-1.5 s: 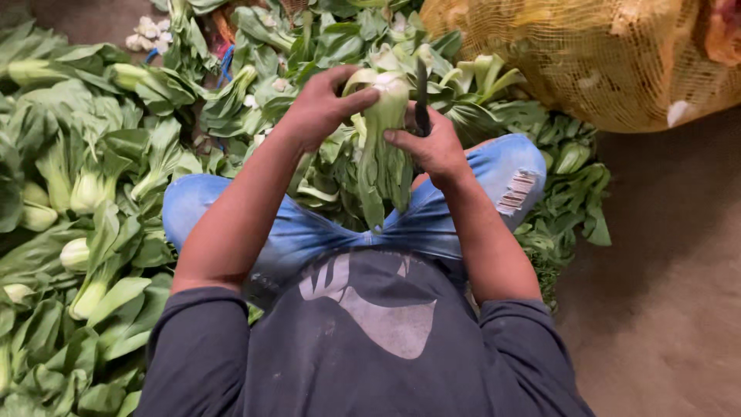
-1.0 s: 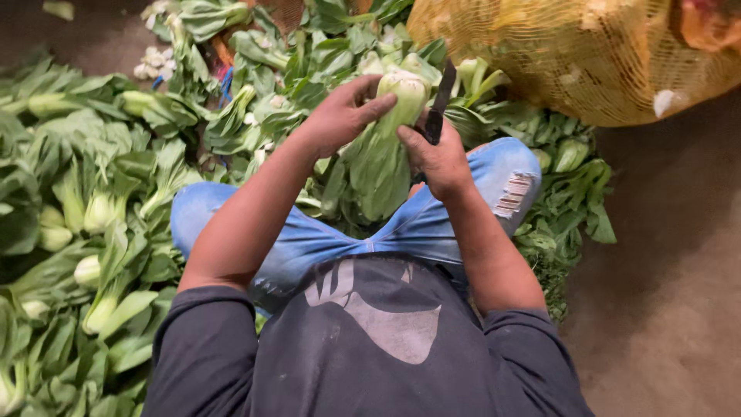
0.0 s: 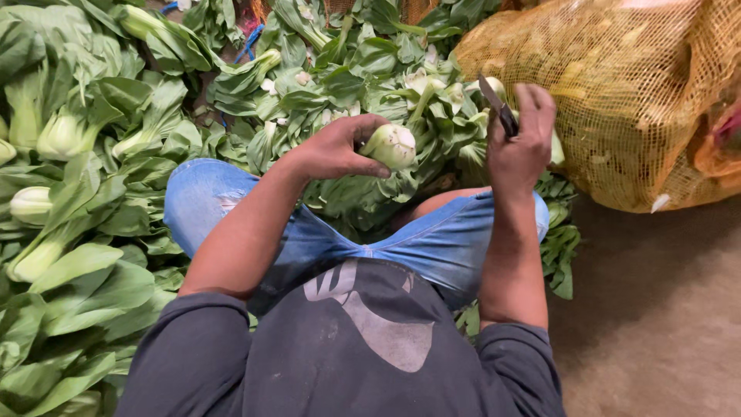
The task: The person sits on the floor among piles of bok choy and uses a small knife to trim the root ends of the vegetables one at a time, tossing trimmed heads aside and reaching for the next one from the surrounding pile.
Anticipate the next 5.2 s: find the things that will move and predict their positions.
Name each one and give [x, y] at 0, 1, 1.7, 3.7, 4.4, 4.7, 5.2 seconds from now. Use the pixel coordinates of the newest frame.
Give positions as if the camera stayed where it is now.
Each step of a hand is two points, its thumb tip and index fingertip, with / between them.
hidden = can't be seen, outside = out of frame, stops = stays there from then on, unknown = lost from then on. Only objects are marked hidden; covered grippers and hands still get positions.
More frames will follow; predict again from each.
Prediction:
small dark knife: [499, 107] [438, 168] [471, 95] [504, 55] [486, 113] [479, 106] [419, 126]
large bok choy head: [384, 151] [397, 182] [243, 44] hidden hidden hidden hidden
small slender bok choy head: hidden hidden hidden hidden [284, 60] [268, 47] [357, 106]
loose bok choy leaf: [527, 122] [499, 130] hidden hidden hidden hidden hidden
left hand: [384, 177]/[399, 135] [388, 205]/[406, 158] [196, 33]/[208, 25] unknown
right hand: [490, 116]/[504, 97] [438, 171]/[432, 158] [446, 122]/[444, 112] [492, 86]/[497, 81] [471, 116]/[483, 126] [465, 107]/[468, 105] [419, 127]/[415, 112]

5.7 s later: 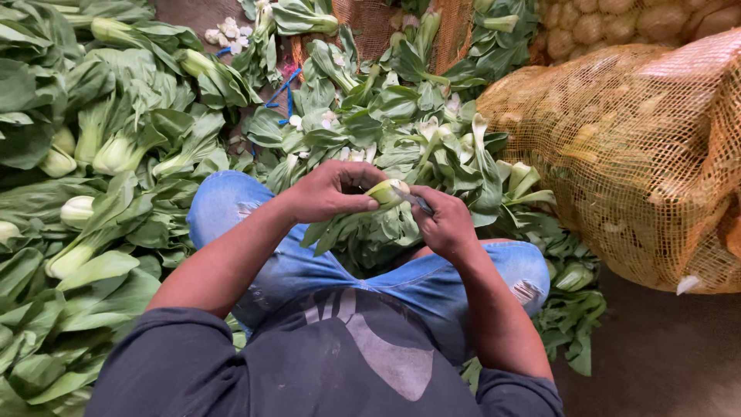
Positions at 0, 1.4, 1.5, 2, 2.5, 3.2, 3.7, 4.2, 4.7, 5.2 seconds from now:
small dark knife: [415, 202] [543, 171] [531, 171] [517, 173] [520, 189] [501, 194] [446, 185] [414, 214] [414, 227] [435, 223]
small slender bok choy head: [373, 202] [481, 187] [473, 187] [459, 188] [470, 195] [466, 197] hidden hidden hidden hidden
leafy bok choy head: [336, 67] hidden hidden hidden hidden [349, 83] [374, 140] [380, 201] [387, 225] [385, 220]
right hand: [413, 206]/[409, 188] [493, 163]/[514, 159] [482, 164]/[505, 159] [466, 167]/[488, 156] [477, 181]/[493, 174] [474, 188]/[484, 171] [434, 186]/[437, 167] [415, 219]/[414, 196] [408, 230]/[410, 208] [423, 217]/[426, 214]

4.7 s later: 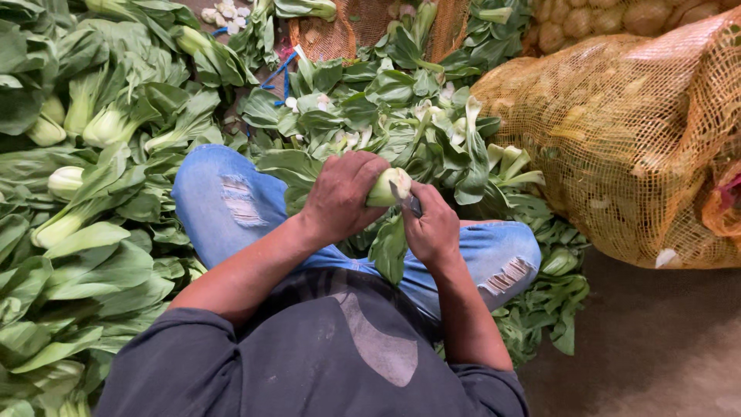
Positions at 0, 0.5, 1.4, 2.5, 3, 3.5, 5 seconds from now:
small dark knife: [409, 200] [428, 200] [486, 163] [481, 106] [468, 83] [477, 67] [430, 78]
leafy bok choy head: [384, 189] [382, 183] [377, 149] [433, 153] outside hidden hidden
bok choy outer leaves with cut base: hidden [401, 238] [457, 200] hidden hidden hidden hidden
left hand: [387, 205]/[386, 162] [391, 203]/[386, 157] [399, 149]/[386, 115] [416, 143]/[414, 107] [154, 48]/[144, 39] unknown
right hand: [402, 203]/[405, 182] [416, 193]/[419, 192] [462, 158]/[474, 160] [446, 147]/[436, 113] [441, 87]/[448, 72] [453, 75]/[459, 70] [418, 97]/[412, 57]

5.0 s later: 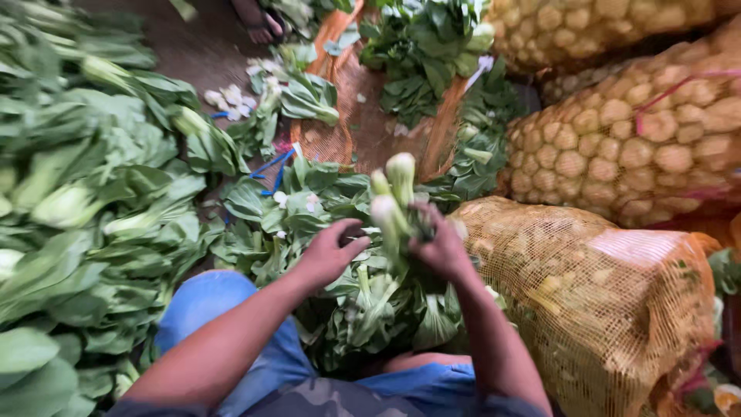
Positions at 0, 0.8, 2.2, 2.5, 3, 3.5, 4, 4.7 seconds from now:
small dark knife: [424, 227] [425, 287] [408, 312] [403, 336] [450, 339] [466, 295] [393, 255] [456, 251]
bok choy head with smooth white bulb: [391, 226] [351, 251] [369, 337] [374, 319] [387, 319] [392, 309] [350, 268] [315, 259]
left hand: [367, 243]/[363, 226] [370, 260]/[356, 225] [375, 352]/[372, 316] [377, 339]/[375, 299] [390, 340]/[396, 295] [403, 326]/[410, 280] [350, 266]/[355, 238] [306, 248]/[342, 245]
right hand: [411, 242]/[410, 204] [406, 288]/[415, 269] [410, 321]/[405, 305] [377, 343]/[386, 308] [423, 339]/[435, 306] [428, 303]/[427, 279] [359, 275]/[363, 251] [449, 269]/[468, 248]

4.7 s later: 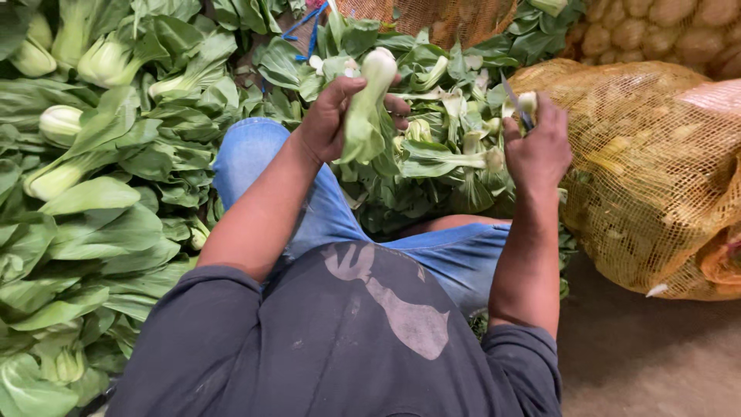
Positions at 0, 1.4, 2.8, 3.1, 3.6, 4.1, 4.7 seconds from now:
small dark knife: [516, 104] [411, 131] hidden [487, 165] [455, 184] [434, 184] [450, 197]
bok choy head with smooth white bulb: [369, 98] [317, 73] [362, 94] [389, 119] [390, 143] [404, 182] [412, 198]
bok choy head with ribbed stalks: [417, 131] [417, 131] [417, 131] [435, 132] [420, 144] [432, 166] [440, 181]
left hand: [362, 84]/[398, 85] [337, 67]/[331, 47] [381, 104]/[361, 78] [409, 124]/[404, 105] [412, 171]/[405, 128] [413, 191]/[421, 155] [416, 204]/[433, 169]
right hand: [505, 125]/[531, 100] [407, 133]/[415, 121] [419, 141]/[431, 125] [444, 172]/[456, 139] [449, 189]/[452, 168] [440, 191]/[442, 170] [448, 197]/[449, 178]

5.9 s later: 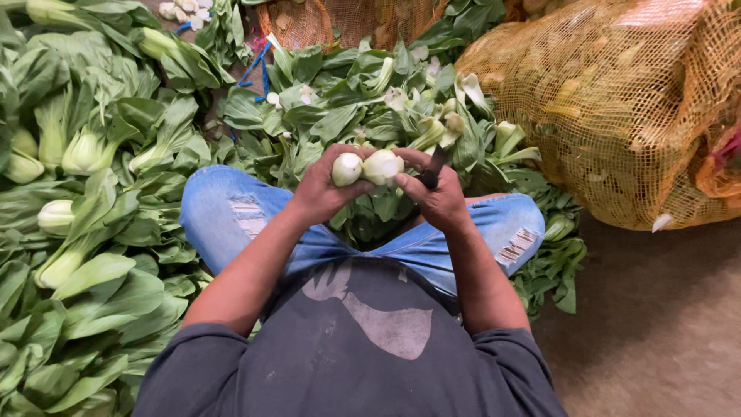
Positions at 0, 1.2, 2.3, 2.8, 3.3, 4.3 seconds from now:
small dark knife: [435, 164] [387, 157] [426, 124] [394, 147] [364, 168] [352, 175]
bok choy head with smooth white bulb: [347, 169] [330, 157] [217, 156] hidden hidden hidden
bok choy head with ribbed stalks: [383, 168] [367, 152] [231, 112] hidden hidden hidden
left hand: [370, 189]/[362, 154] [357, 176]/[351, 148] [147, 124]/[164, 108] unknown
right hand: [397, 182]/[397, 155] [406, 164]/[395, 140] [402, 125]/[404, 119] [403, 138]/[410, 135] [377, 179]/[384, 155] [372, 172]/[373, 169]

